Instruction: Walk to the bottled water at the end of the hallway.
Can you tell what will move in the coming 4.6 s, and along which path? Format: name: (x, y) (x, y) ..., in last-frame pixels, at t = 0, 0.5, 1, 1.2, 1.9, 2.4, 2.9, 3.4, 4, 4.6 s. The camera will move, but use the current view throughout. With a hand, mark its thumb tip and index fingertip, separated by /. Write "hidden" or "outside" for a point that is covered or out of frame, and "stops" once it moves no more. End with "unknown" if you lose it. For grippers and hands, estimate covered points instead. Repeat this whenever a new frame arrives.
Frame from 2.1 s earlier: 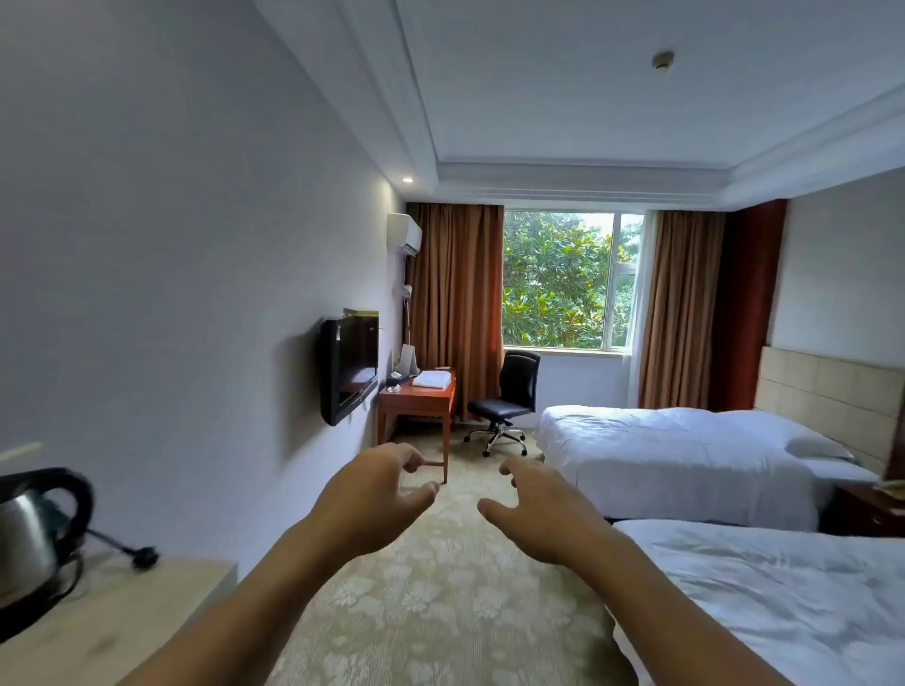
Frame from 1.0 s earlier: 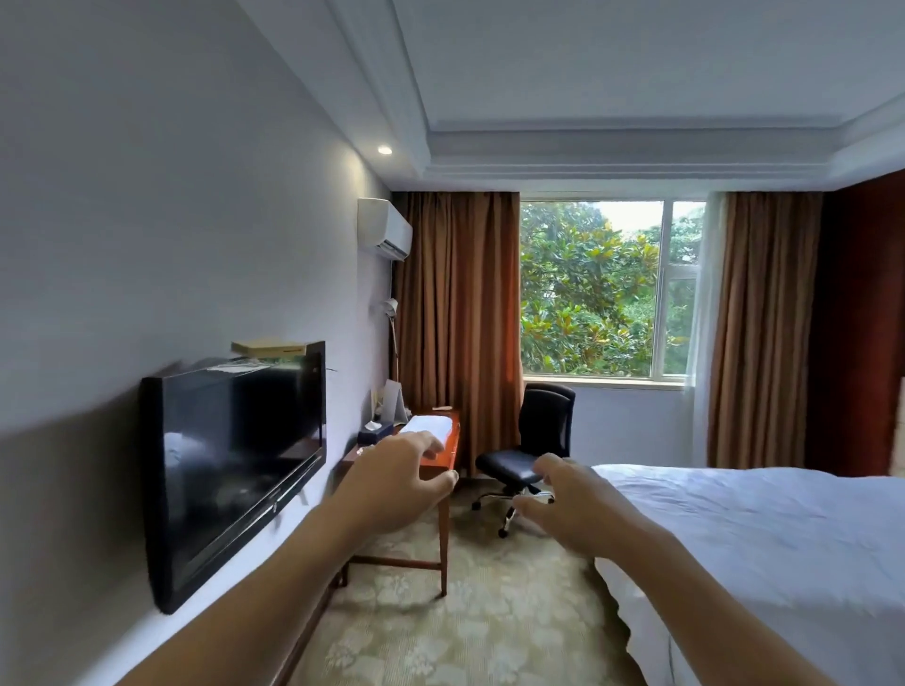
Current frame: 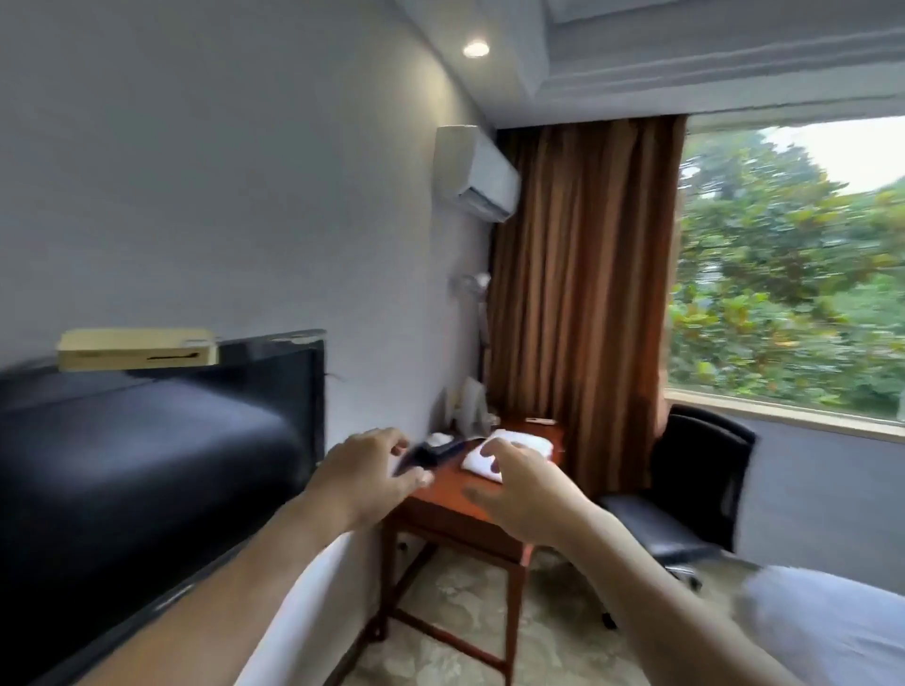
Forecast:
left hand: (419, 471)/(406, 445) outside unknown
right hand: (450, 479)/(467, 460) outside unknown

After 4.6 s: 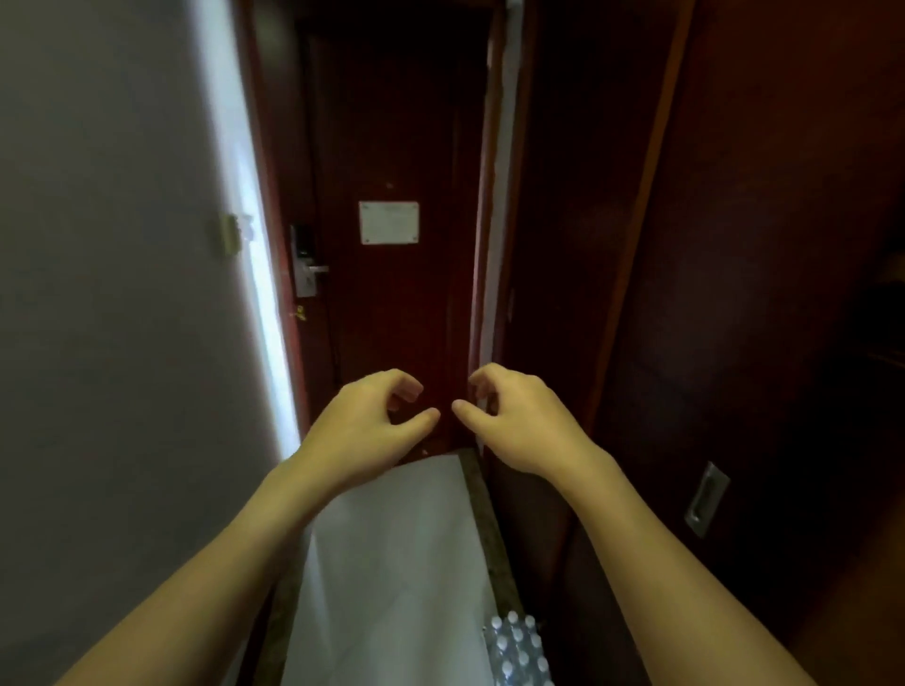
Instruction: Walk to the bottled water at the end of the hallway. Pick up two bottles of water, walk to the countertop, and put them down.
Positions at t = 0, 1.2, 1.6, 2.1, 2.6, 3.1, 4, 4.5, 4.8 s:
clear water bottle with white cap: hidden (505, 670) (509, 681) (539, 469) (572, 219) (711, 176) hidden hidden hidden
clear water bottle with white cap: hidden outside outside (563, 483) (608, 225) (769, 189) hidden hidden hidden
left hand: (443, 408)/(431, 387) (511, 671)/(512, 658) outside/(514, 667) (549, 484)/(545, 464) (590, 213)/(593, 193) (728, 156)/(760, 129) unknown
right hand: (451, 397)/(467, 369) outside/(531, 678) outside/(531, 684) (550, 481)/(566, 474) (600, 209)/(619, 190) (769, 149)/(811, 113) unknown

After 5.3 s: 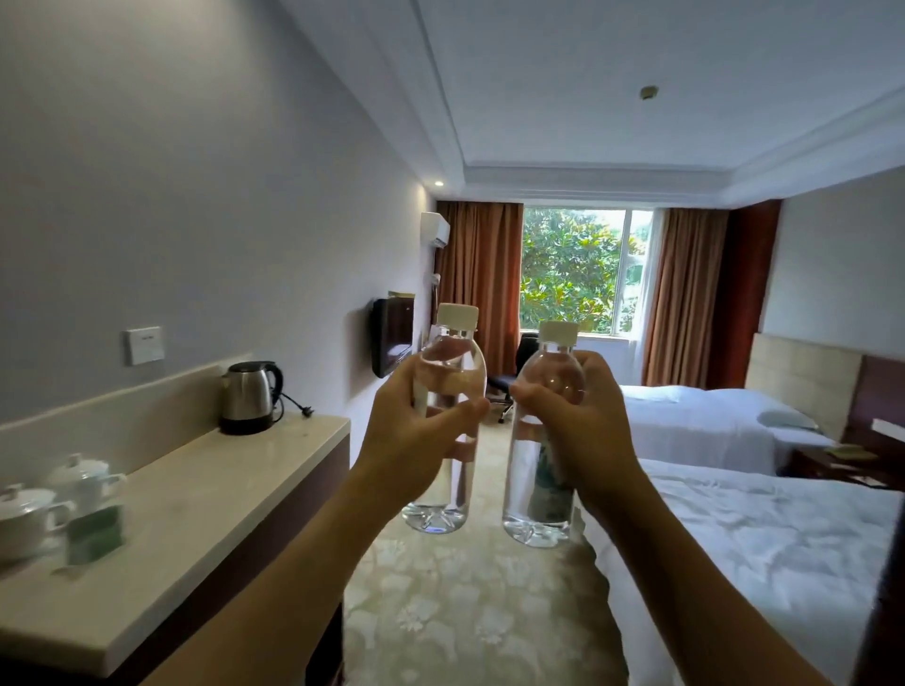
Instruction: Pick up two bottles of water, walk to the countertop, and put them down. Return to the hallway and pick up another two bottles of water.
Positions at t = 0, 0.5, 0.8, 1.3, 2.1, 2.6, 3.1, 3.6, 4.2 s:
clear water bottle with white cap: (445, 423) (399, 356) (347, 354) (247, 374) (169, 423) (158, 440) (145, 434) (143, 434) (197, 391)
clear water bottle with white cap: (546, 438) (466, 361) (408, 347) (297, 352) (197, 410) (189, 424) (167, 424) (168, 422) (214, 387)
left hand: (481, 398)/(470, 354) (419, 334)/(409, 313) (369, 341)/(354, 327) (248, 370)/(234, 357) (180, 422)/(149, 417) (182, 456)/(148, 451) (172, 449)/(136, 450) (170, 452)/(133, 455) (144, 414)/(126, 417)
right hand: (510, 386)/(532, 369) (440, 330)/(457, 320) (393, 328)/(404, 316) (271, 348)/(281, 335) (175, 423)/(179, 405) (182, 459)/(181, 446) (162, 464)/(164, 446) (162, 462)/(163, 446) (146, 401)/(133, 398)

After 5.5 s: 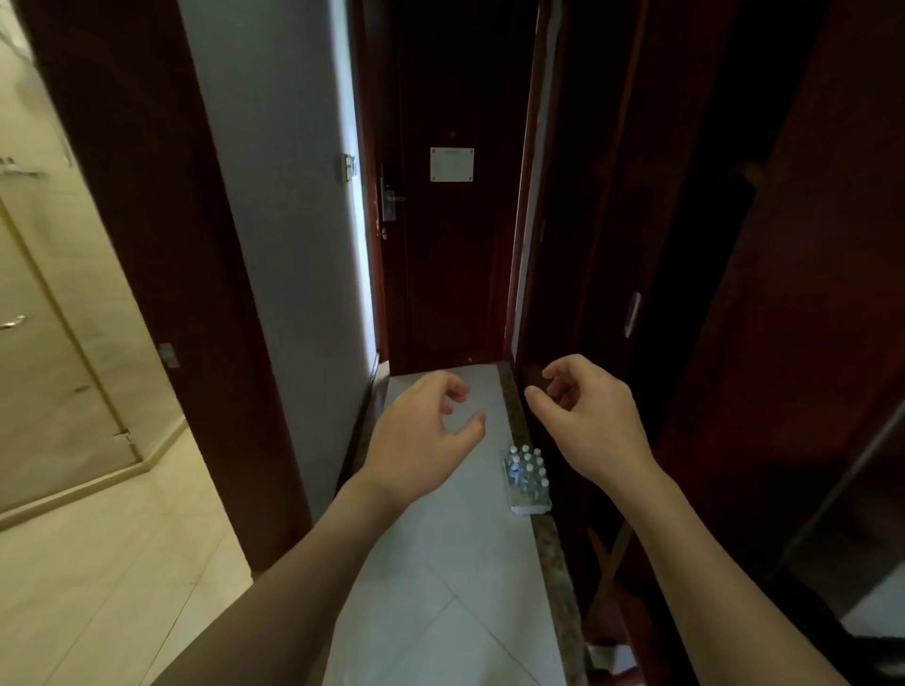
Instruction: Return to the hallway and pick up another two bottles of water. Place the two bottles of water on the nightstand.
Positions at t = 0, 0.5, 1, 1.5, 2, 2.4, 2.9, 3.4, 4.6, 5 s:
clear water bottle with white cap: hidden hidden hidden hidden (514, 462) (513, 467) (541, 331) (544, 187) (450, 148) (458, 190)
clear water bottle with white cap: hidden hidden hidden hidden (527, 473) (523, 480) (553, 343) (567, 189) (368, 137) (339, 196)
left hand: (485, 402)/(471, 378) (454, 263)/(449, 257) (486, 255)/(485, 253) (512, 349)/(513, 345) (513, 468)/(513, 455) (517, 473)/(516, 461) (544, 337)/(544, 327) (549, 184)/(555, 178) (421, 120)/(426, 101) (408, 134)/(419, 112)
right hand: (526, 375)/(538, 365) (474, 257)/(480, 252) (495, 261)/(500, 257) (526, 358)/(527, 351) (518, 478)/(531, 475) (514, 479)/(528, 477) (541, 343)/(552, 341) (557, 186)/(566, 179) (395, 125)/(380, 114) (377, 155)/(313, 158)

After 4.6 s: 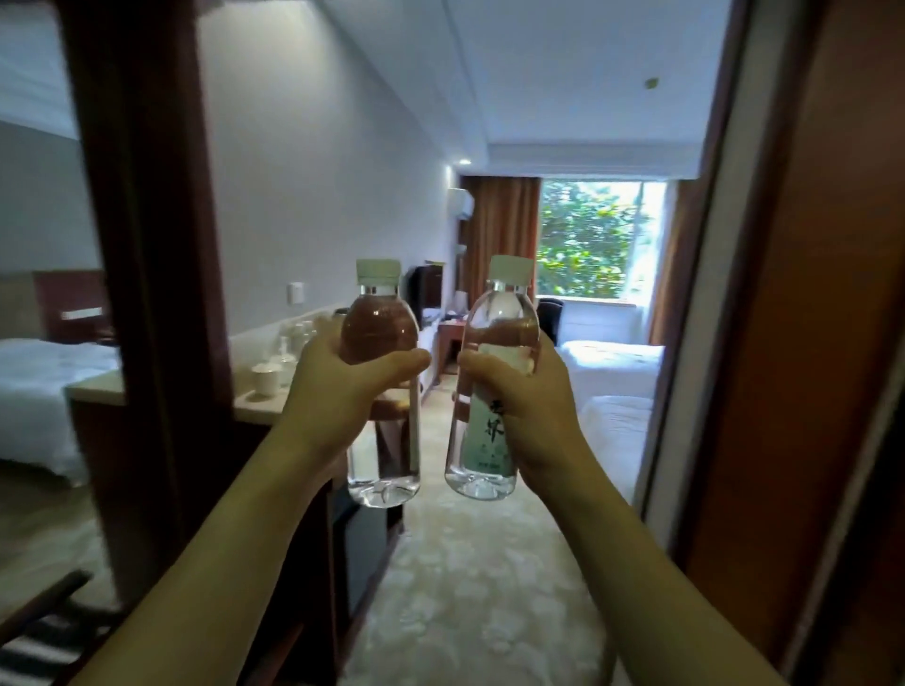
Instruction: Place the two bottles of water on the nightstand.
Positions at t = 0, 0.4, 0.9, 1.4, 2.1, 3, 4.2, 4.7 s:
clear water bottle with white cap: (380, 389) (428, 352) (465, 322) (486, 288) (501, 280) (520, 279) (588, 278) (632, 280)
clear water bottle with white cap: (495, 382) (496, 364) (507, 327) (524, 291) (523, 283) (536, 280) (597, 278) (636, 282)
left hand: (426, 355)/(418, 334) (457, 326)/(452, 315) (482, 307)/(480, 298) (499, 277)/(497, 271) (509, 275)/(509, 271) (526, 274)/(525, 273) (594, 275)/(595, 273) (636, 278)/(637, 276)
right hand: (459, 366)/(475, 341) (473, 342)/(494, 328) (495, 315)/(508, 309) (516, 283)/(522, 281) (518, 280)/(523, 277) (531, 276)/(536, 276) (596, 276)/(603, 276) (636, 280)/(643, 280)

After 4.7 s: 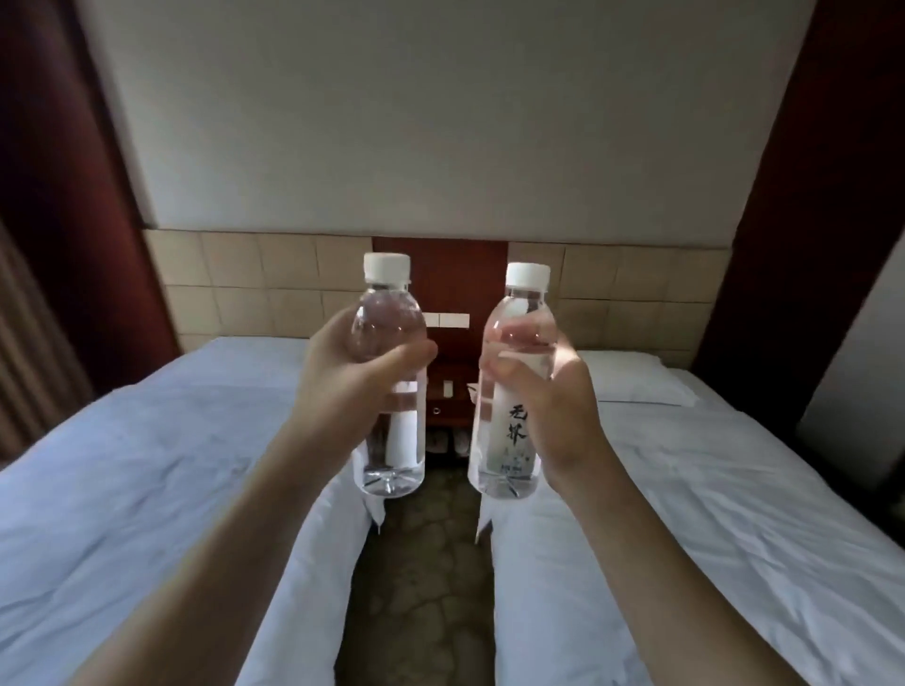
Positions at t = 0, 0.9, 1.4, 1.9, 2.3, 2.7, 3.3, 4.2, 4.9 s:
clear water bottle with white cap: (389, 380) (418, 254) (426, 230) (438, 275) (438, 345) (439, 361) (441, 359) stops
clear water bottle with white cap: (515, 385) (459, 259) (450, 236) (457, 276) (451, 347) (452, 363) (452, 360) stops
left hand: (435, 351)/(420, 321) (432, 242)/(427, 236) (435, 228)/(432, 222) (446, 278)/(442, 270) (445, 345)/(441, 340) (445, 360)/(442, 354) stops
right hand: (484, 366)/(497, 338) (446, 250)/(452, 242) (441, 234)/(448, 226) (450, 279)/(455, 271) (446, 350)/(449, 342) (446, 367)/(450, 358) (446, 374)/(451, 365) (445, 367)/(452, 360) (444, 365)/(452, 361)

